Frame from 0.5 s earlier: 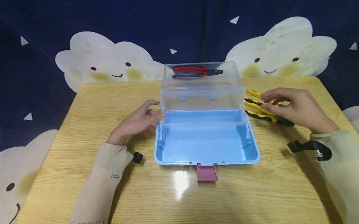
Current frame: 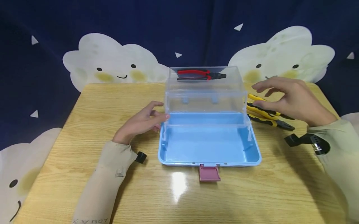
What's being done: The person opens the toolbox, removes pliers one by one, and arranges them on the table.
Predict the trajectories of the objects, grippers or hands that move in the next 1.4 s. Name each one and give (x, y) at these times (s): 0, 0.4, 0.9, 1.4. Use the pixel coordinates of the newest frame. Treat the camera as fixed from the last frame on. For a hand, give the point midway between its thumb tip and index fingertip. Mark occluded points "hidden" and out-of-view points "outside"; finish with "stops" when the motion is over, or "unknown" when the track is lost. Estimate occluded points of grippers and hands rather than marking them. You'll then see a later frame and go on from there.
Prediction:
right hand: (256, 97) (248, 94) (233, 85) (224, 77)

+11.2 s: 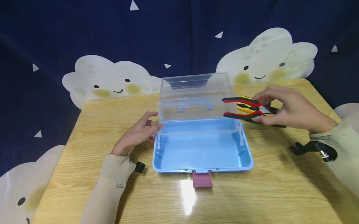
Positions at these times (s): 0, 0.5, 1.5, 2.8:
red and black pliers: (254, 108) (264, 111) (270, 114) (265, 127)
right hand: (256, 112) (266, 115) (273, 117) (268, 129)

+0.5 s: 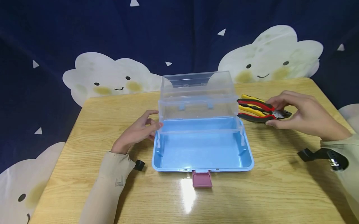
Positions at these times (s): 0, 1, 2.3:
red and black pliers: (267, 111) (272, 114) (268, 127)
right hand: (269, 115) (276, 117) (270, 129)

